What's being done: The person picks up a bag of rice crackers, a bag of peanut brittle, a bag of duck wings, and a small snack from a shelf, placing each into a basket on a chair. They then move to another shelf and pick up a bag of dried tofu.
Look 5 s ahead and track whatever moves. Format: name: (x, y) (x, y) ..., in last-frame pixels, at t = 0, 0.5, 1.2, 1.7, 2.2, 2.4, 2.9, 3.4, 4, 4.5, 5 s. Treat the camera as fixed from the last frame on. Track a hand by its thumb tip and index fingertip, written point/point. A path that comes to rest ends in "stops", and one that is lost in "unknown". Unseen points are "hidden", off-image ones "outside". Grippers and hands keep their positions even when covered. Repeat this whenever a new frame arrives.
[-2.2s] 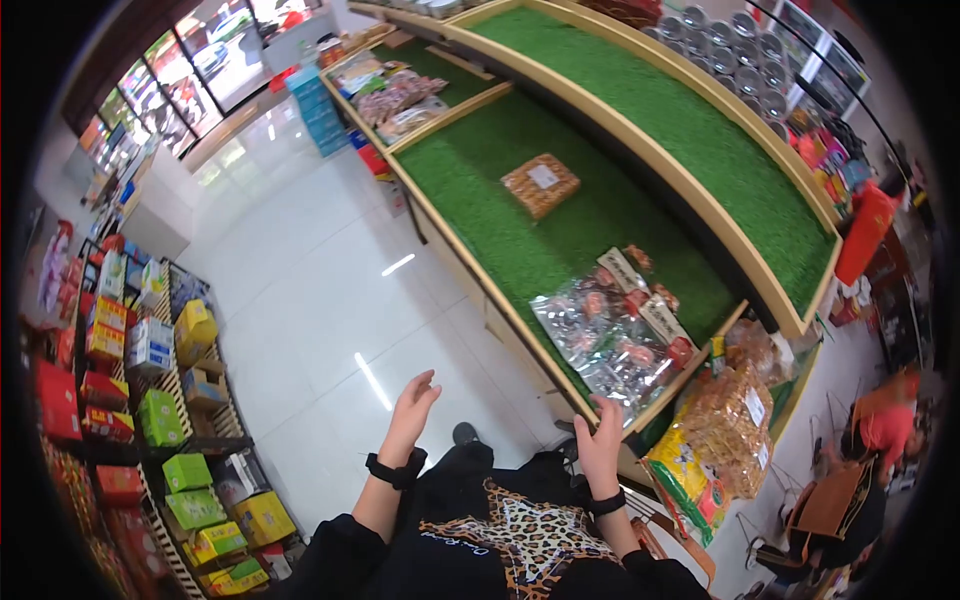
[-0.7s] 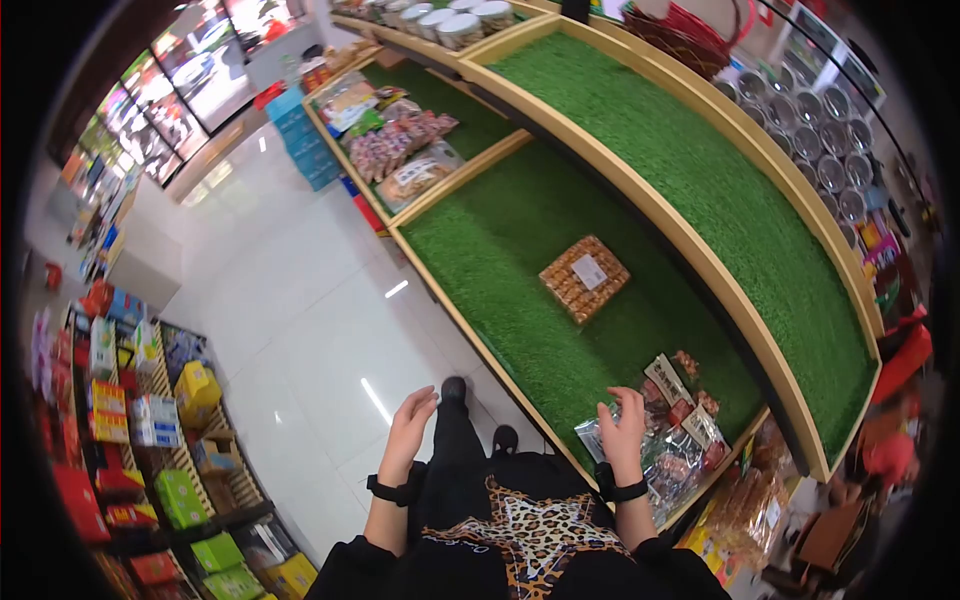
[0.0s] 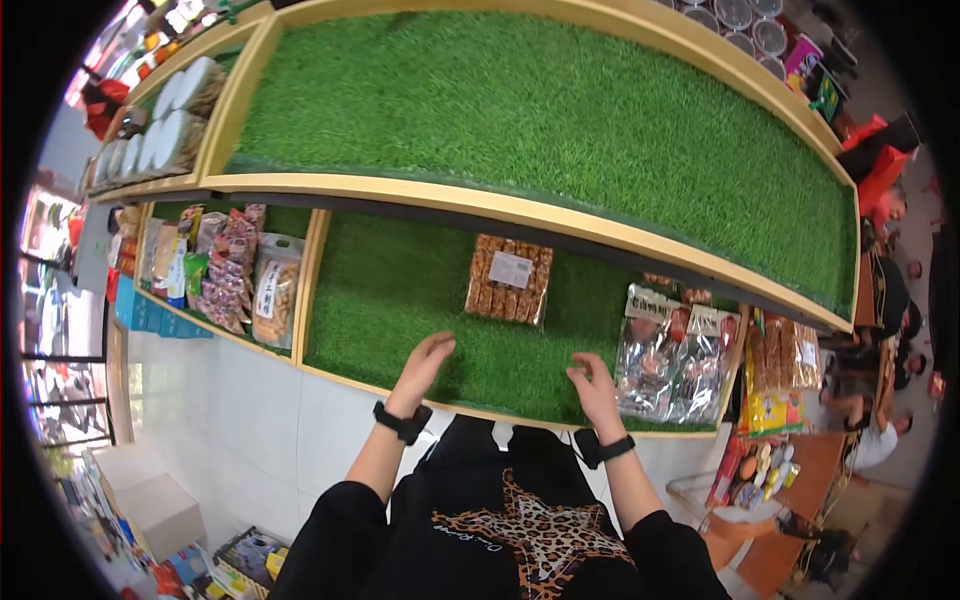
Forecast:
clear pack of golden pastry bars: (509, 279) (506, 288) (508, 335) (588, 380) (717, 503) (727, 530) (747, 524) (798, 476) (821, 417) (843, 383) (833, 363)
left hand: (451, 344)/(451, 336) (479, 306)/(472, 297) (481, 354)/(484, 357) (546, 414)/(544, 390) (679, 532)/(683, 504) (691, 551)/(700, 522) (722, 544)/(726, 519) (778, 497)/(779, 471) (813, 447)/(807, 425) (839, 410)/(831, 400) (835, 385)/(826, 371)
right hand: (571, 372)/(578, 358) (526, 324)/(539, 310) (536, 368)/(547, 369) (601, 444)/(620, 414) (696, 554)/(720, 530) (703, 574)/(722, 553) (725, 565)/(738, 548) (780, 518)/(788, 502) (817, 453)/(818, 436) (843, 412)/(842, 395) (836, 380)/(829, 372)

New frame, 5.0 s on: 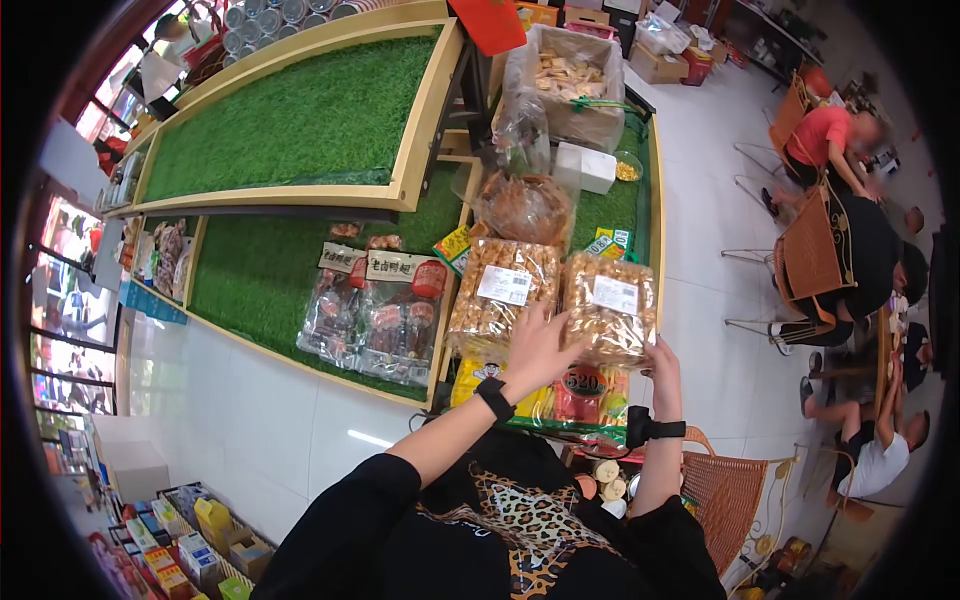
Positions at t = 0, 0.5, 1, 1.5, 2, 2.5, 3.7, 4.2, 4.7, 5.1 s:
left hand: (584, 342)/(560, 315) (559, 360)/(550, 317) (527, 360)/(518, 321) (415, 363)/(409, 334) (275, 418)/(271, 393) (206, 456)/(204, 439) (199, 302)/(206, 286) (221, 292)/(234, 281) (291, 314)/(300, 321) (311, 320)/(314, 331)
right hand: (650, 347)/(645, 334) (636, 351)/(633, 336) (636, 349)/(639, 338) (580, 369)/(603, 349) (432, 404)/(433, 391) (282, 428)/(284, 398) (278, 307)/(286, 294) (272, 332)/(281, 324) (314, 339)/(333, 324) (333, 350)/(353, 338)

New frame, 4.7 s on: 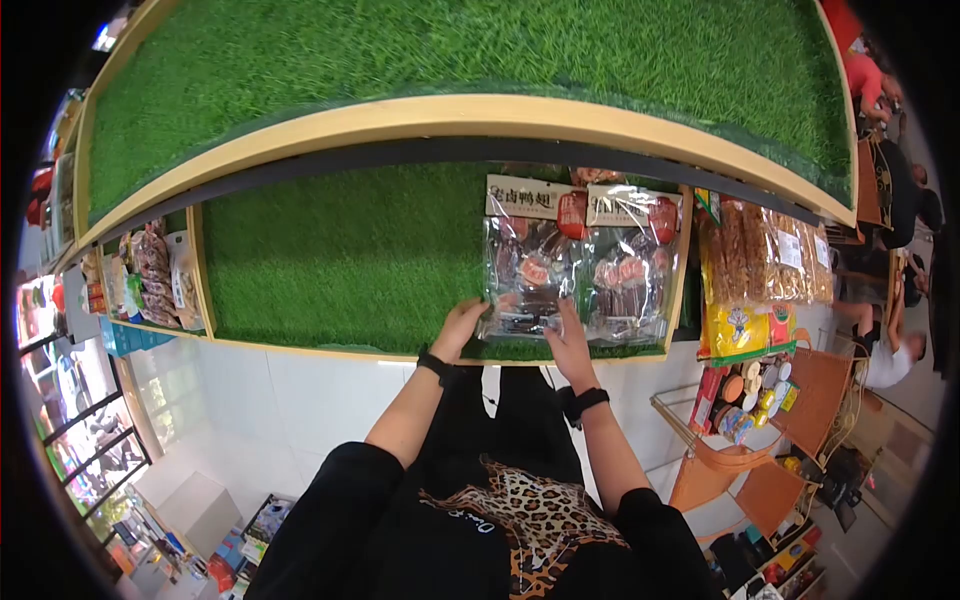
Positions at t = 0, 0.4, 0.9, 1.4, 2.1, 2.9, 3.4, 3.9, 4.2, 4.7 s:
bag of duck wings: (533, 258) (530, 266) (511, 277) (496, 303) (643, 382) (736, 420) (779, 371) (786, 380) (791, 403) (776, 405)
left hand: (486, 303)/(484, 305) (510, 300)/(506, 311) (491, 315)/(497, 320) (467, 357)/(478, 358) (600, 470)/(610, 417) (720, 494)/(725, 450) (772, 443)/(777, 404) (795, 431)/(798, 399) (804, 437)/(809, 412) (794, 417)/(793, 406)
right hand: (546, 330)/(563, 300) (554, 331)/(576, 306) (542, 324)/(547, 315) (533, 380)/(544, 357) (626, 494)/(656, 466) (729, 505)/(753, 485) (778, 464)/(799, 446) (782, 457)/(791, 446) (787, 462)/(790, 456) (774, 441)/(770, 442)

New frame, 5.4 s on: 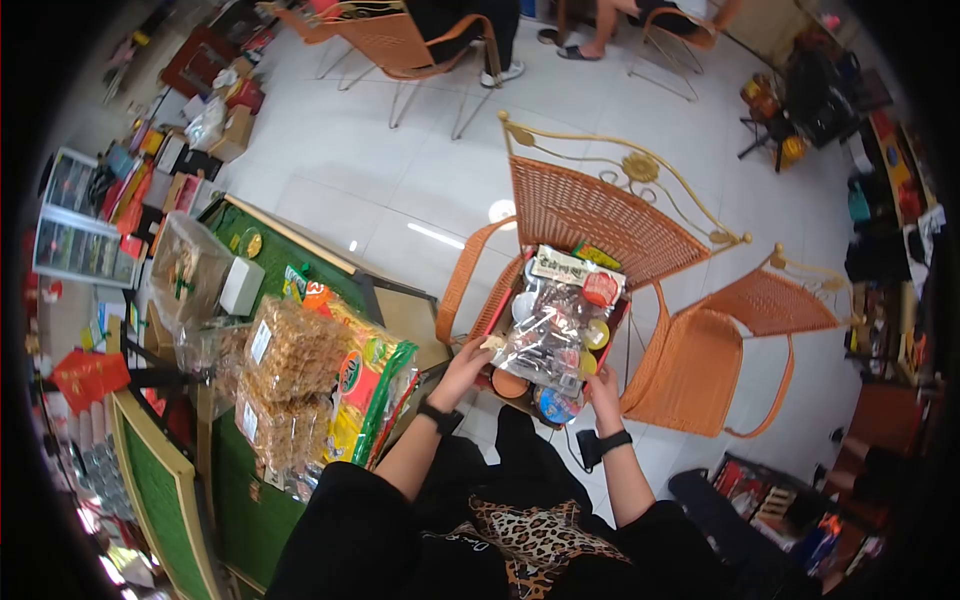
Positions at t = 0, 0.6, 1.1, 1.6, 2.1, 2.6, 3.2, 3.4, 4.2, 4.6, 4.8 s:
bag of duck wings: (557, 319) (568, 299) stops
bag of duck wings: (305, 483) (305, 483) (305, 483) (305, 483) (305, 483) (305, 483) (302, 483) (308, 487) (274, 519) (253, 544) (258, 547)
left hand: (490, 352)/(488, 337) (347, 464)/(342, 445) (315, 571)/(307, 560) outside (300, 589)/(298, 580) (301, 547)/(307, 538) (314, 519)/(325, 516) (320, 521)/(331, 520) (291, 554)/(291, 546) (271, 580)/(269, 566) (277, 584)/(272, 568)
right hand: (586, 372)/(596, 362) (450, 428)/(447, 421) (372, 510)/(371, 503) (343, 551)/(340, 545) (319, 532)/(318, 525) (326, 510)/(328, 496) (324, 488)/(328, 480) (329, 495)/(336, 487) (304, 539)/(304, 527) (278, 571)/(274, 548) (287, 579)/(283, 561)

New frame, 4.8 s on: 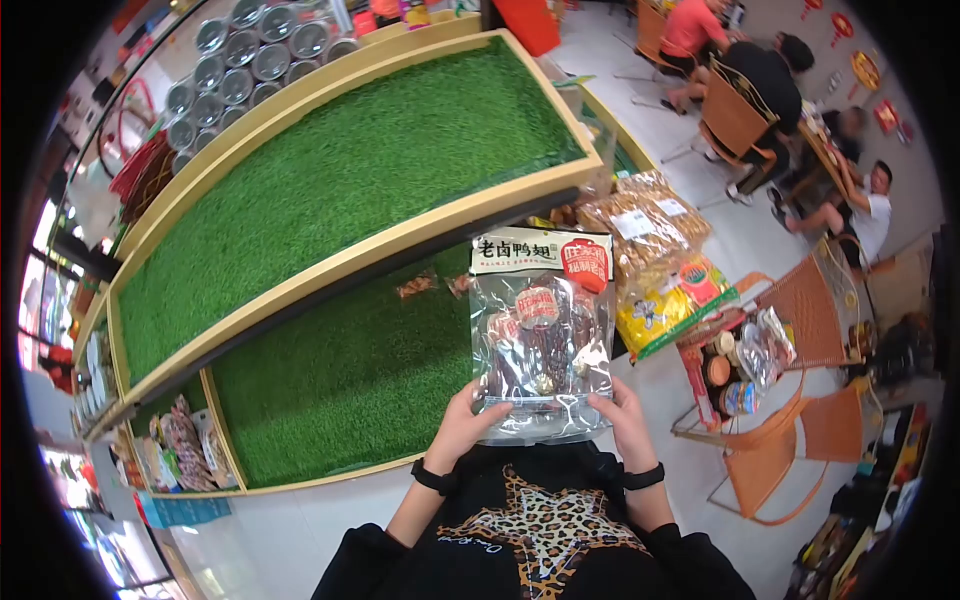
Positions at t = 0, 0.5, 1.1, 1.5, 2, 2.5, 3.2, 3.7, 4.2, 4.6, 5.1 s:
bag of duck wings: (542, 334) (639, 339) (785, 404) (798, 434) (805, 397) (777, 356) (768, 353) stops
left hand: (510, 408)/(504, 381) (603, 403)/(593, 369) (767, 436)/(764, 412) (784, 448)/(783, 430) (800, 403)/(792, 390) (777, 350)/(763, 342) (772, 335)/(762, 330) (777, 365)/(771, 356) (712, 379)/(706, 363) (534, 434)/(531, 415) (390, 488)/(387, 472)
right hand: (590, 398)/(589, 373) (672, 412)/(673, 389) (790, 459)/(790, 446) (796, 480)/(796, 471) (808, 434)/(806, 429) (783, 378)/(780, 377) (793, 398)/(786, 403) (808, 430)/(801, 425) (785, 417)/(780, 409) (699, 424)/(690, 416) (564, 426)/(556, 418)

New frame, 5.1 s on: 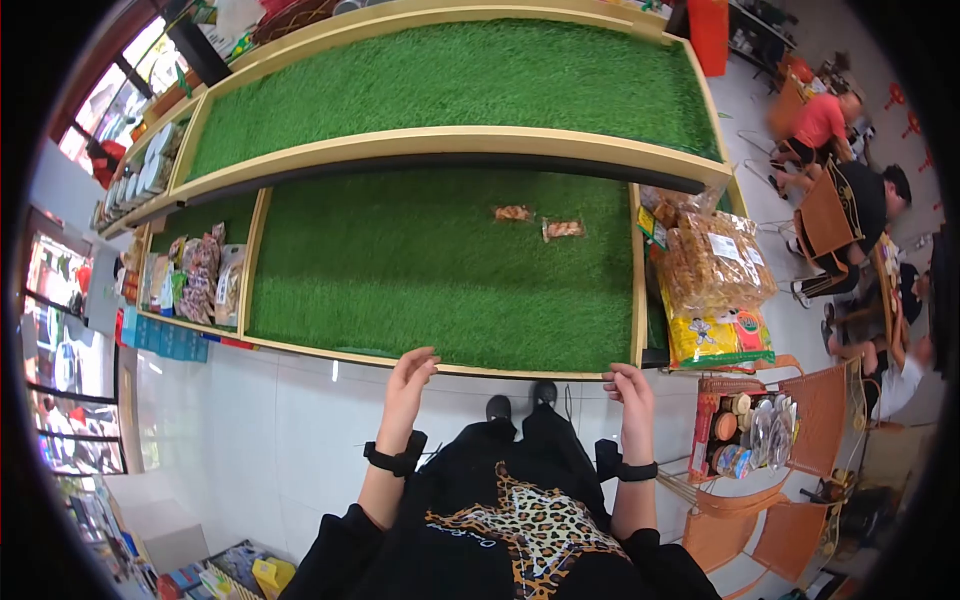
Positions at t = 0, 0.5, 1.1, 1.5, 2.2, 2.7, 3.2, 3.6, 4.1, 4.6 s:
small wrapped snack: (561, 229) (561, 229) (559, 263) (557, 286) (579, 386) (673, 434) (742, 443) (744, 423) hidden hidden
left hand: (429, 365)/(431, 350) (484, 285)/(485, 284) (551, 237)/(545, 235) (542, 282)/(537, 272) (550, 382)/(555, 364) (675, 422)/(672, 409) (755, 431)/(746, 423) (758, 415)/(745, 406) (706, 421)/(694, 416) (645, 381)/(635, 377)
right hand: (620, 375)/(613, 368) (612, 288)/(608, 285) (576, 255)/(574, 250) (575, 295)/(574, 283) (603, 398)/(601, 386) (681, 451)/(679, 444) (747, 454)/(744, 451) (746, 428)/(739, 432) (729, 425)/(720, 425) (694, 406)/(683, 407)

